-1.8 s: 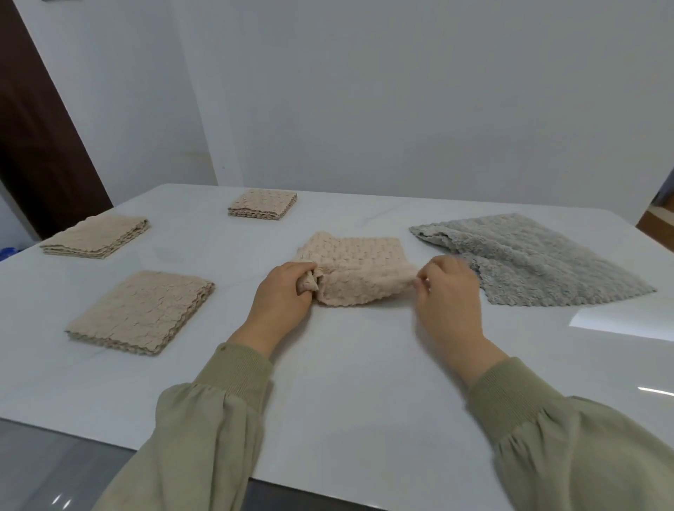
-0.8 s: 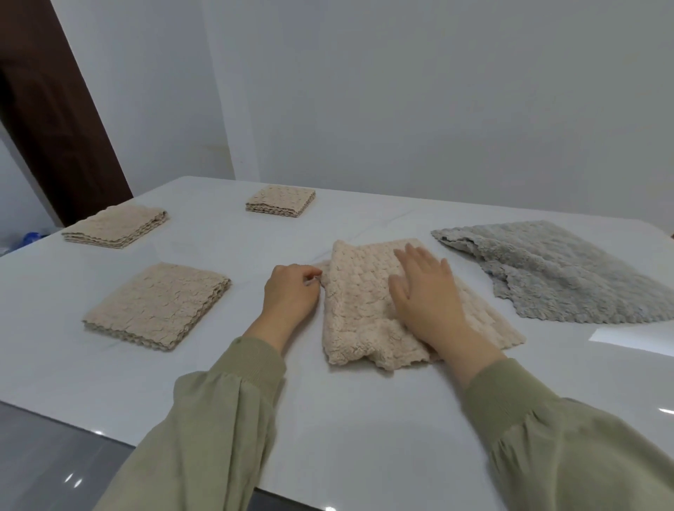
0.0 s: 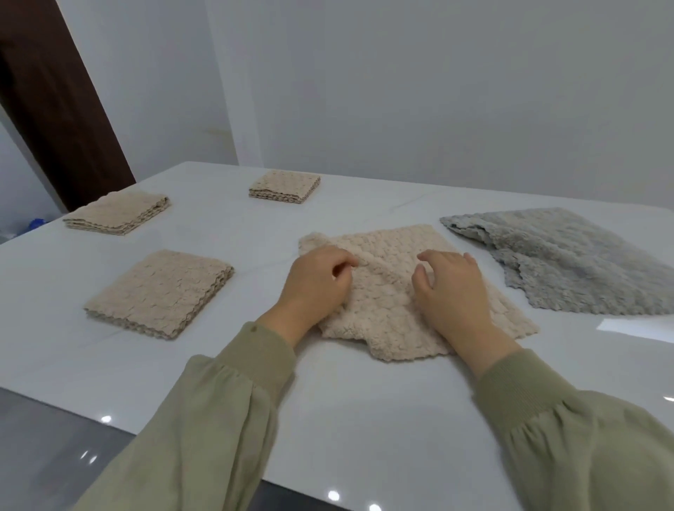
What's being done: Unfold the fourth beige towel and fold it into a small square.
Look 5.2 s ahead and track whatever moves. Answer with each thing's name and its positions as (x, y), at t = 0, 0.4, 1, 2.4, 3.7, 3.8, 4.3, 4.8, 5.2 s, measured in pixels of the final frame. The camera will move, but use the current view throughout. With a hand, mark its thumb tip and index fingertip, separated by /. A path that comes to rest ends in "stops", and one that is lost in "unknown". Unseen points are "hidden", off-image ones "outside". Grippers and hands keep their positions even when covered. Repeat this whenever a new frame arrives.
beige textured towel: (395, 290) (400, 287) (394, 301) (391, 324) (383, 253) (383, 250) (384, 271) stops
left hand: (345, 264)/(356, 263) (394, 336)/(376, 329) (348, 294)/(348, 281) (321, 246)/(315, 243) (301, 210)/(308, 203) (305, 218)/(314, 213) (303, 253)/(302, 248) (307, 276)/(310, 271) (307, 282)/(311, 279)
right hand: (421, 264)/(419, 257) (421, 301)/(424, 288) (420, 301)/(427, 282) (447, 254)/(448, 241) (471, 209)/(463, 206) (476, 212)/(460, 213) (471, 250)/(468, 244) (474, 274)/(469, 272) (480, 284)/(467, 283)

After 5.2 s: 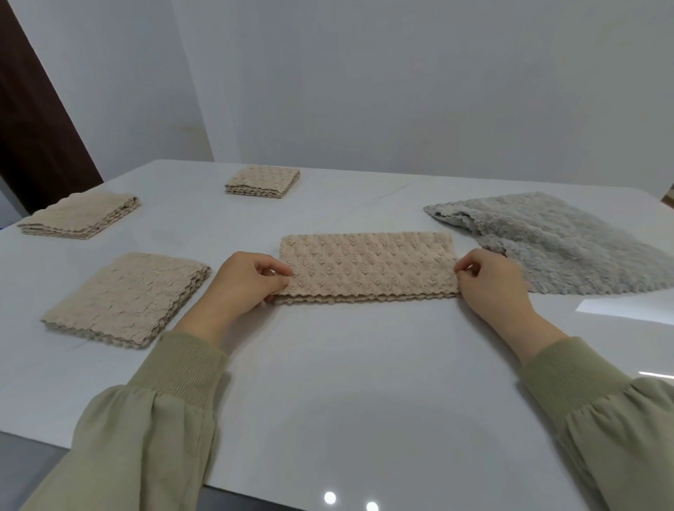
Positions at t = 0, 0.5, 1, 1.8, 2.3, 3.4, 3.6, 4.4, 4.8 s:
beige textured towel: (369, 267) (372, 266) (381, 266) (372, 268) (371, 269) (368, 268) (387, 266) (380, 267) (381, 270)
left hand: (290, 278)/(294, 274) (292, 278)/(295, 274) (313, 250)/(315, 252) (359, 275)/(351, 247) (358, 275)/(350, 247) (314, 254)/(306, 235) (325, 251)/(322, 235) (356, 292)/(354, 295) (374, 289)/(349, 287)
right hand: (468, 270)/(455, 270) (474, 261)/(461, 261) (469, 255)/(462, 249) (384, 252)/(387, 234) (387, 250)/(385, 231) (426, 251)/(431, 233) (466, 242)/(454, 246) (473, 269)/(488, 281) (466, 266)/(474, 275)

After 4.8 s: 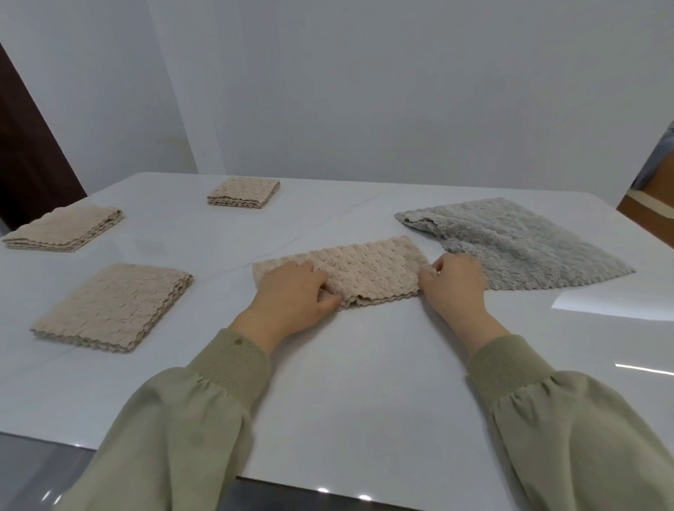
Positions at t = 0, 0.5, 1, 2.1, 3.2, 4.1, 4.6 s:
beige textured towel: (350, 273) (363, 320) (357, 311) (353, 264) (354, 280) (346, 283) (345, 284)
left hand: (342, 290)/(321, 289) (338, 256)/(347, 258) (341, 241)/(348, 235) (311, 236)/(320, 236) (321, 289)/(322, 274) (311, 241)/(309, 245) (312, 253)/(315, 244)
right hand: (426, 267)/(434, 275) (419, 241)/(420, 246) (386, 212)/(367, 219) (394, 224)/(376, 222) (398, 288)/(395, 286) (340, 270)/(344, 244) (340, 271)/(352, 245)

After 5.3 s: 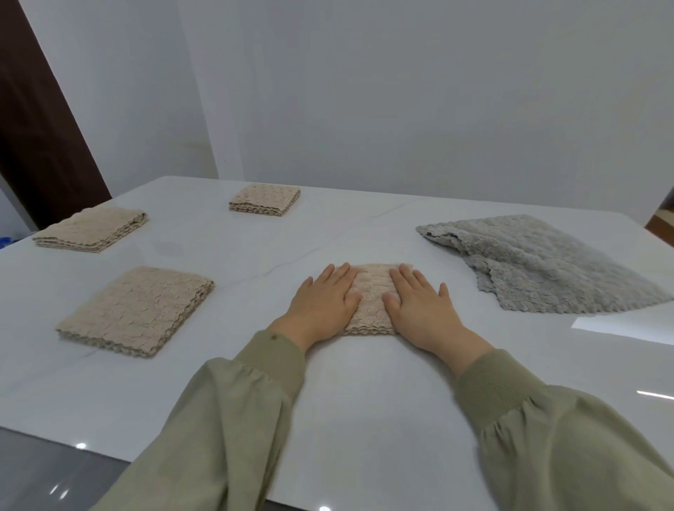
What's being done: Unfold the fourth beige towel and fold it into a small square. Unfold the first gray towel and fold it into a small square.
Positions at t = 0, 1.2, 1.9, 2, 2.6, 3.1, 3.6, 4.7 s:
beige textured towel: (372, 298) (397, 252) (425, 236) (423, 236) (448, 214) (453, 209) stops
gray textured towel: (541, 264) (562, 266) (586, 278) (586, 278) (586, 278) (586, 278) (586, 278) (598, 279)
left hand: (356, 288)/(355, 265) (412, 270)/(410, 244) (412, 243)/(407, 229) (405, 238)/(402, 227) (404, 242)/(396, 228) (405, 243)/(396, 229) (409, 248)/(405, 251) (440, 295)/(446, 284)
right hand: (387, 290)/(393, 266) (457, 245)/(466, 239) (436, 242)/(429, 226) (431, 246)/(424, 231) (456, 222)/(452, 207) (425, 225)/(428, 211) (437, 240)/(445, 225) (557, 277)/(548, 279)

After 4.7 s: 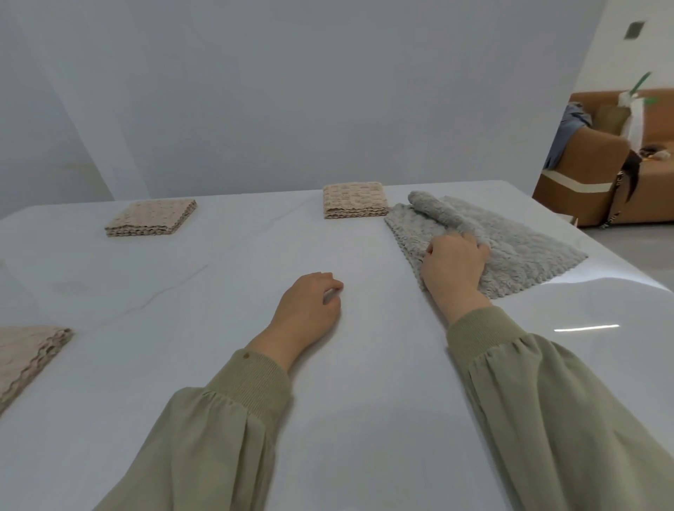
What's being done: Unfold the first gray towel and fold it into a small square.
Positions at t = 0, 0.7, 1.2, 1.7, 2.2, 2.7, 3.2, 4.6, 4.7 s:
gray textured towel: (487, 244) (467, 253) (349, 276) (301, 290) (274, 281) (272, 284) (287, 296) (264, 304) (266, 304)
left hand: (333, 291)/(341, 279) (294, 284)/(310, 279) (225, 271)/(236, 263) (259, 307)/(267, 293) (207, 291)/(202, 301) (244, 297)/(234, 320) (259, 306)/(264, 306) (145, 311)/(157, 327) (181, 332)/(187, 323)
right hand: (442, 252)/(437, 255) (411, 249)/(412, 242) (318, 291)/(323, 273) (287, 309)/(285, 276) (265, 318)/(271, 275) (305, 285)/(312, 303) (301, 290)/(301, 275) (281, 315)/(272, 302) (268, 321)/(272, 292)

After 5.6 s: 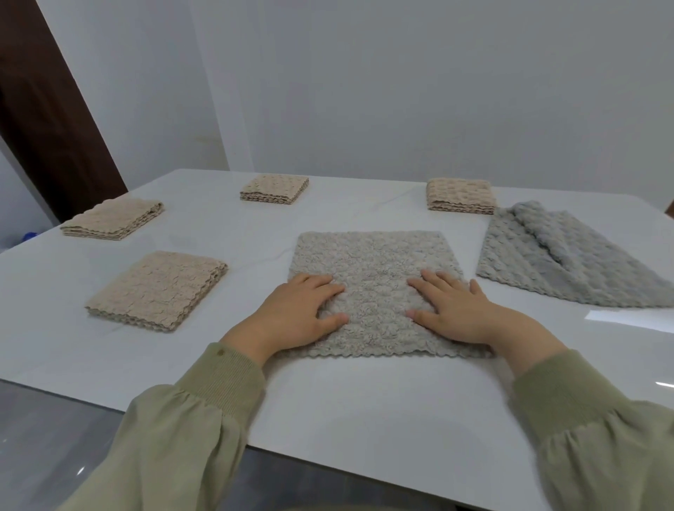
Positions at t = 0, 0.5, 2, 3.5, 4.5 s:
gray textured towel: (377, 291) (381, 301) (380, 248) (382, 270) (382, 270)
left hand: (348, 312)/(345, 279) (311, 242)/(313, 235) (298, 211)/(309, 206) (304, 280)/(310, 276) (347, 293)/(349, 281)
right hand: (403, 308)/(405, 276) (410, 240)/(415, 230) (459, 198)/(447, 193) (469, 281)/(456, 276) (417, 300)/(417, 291)

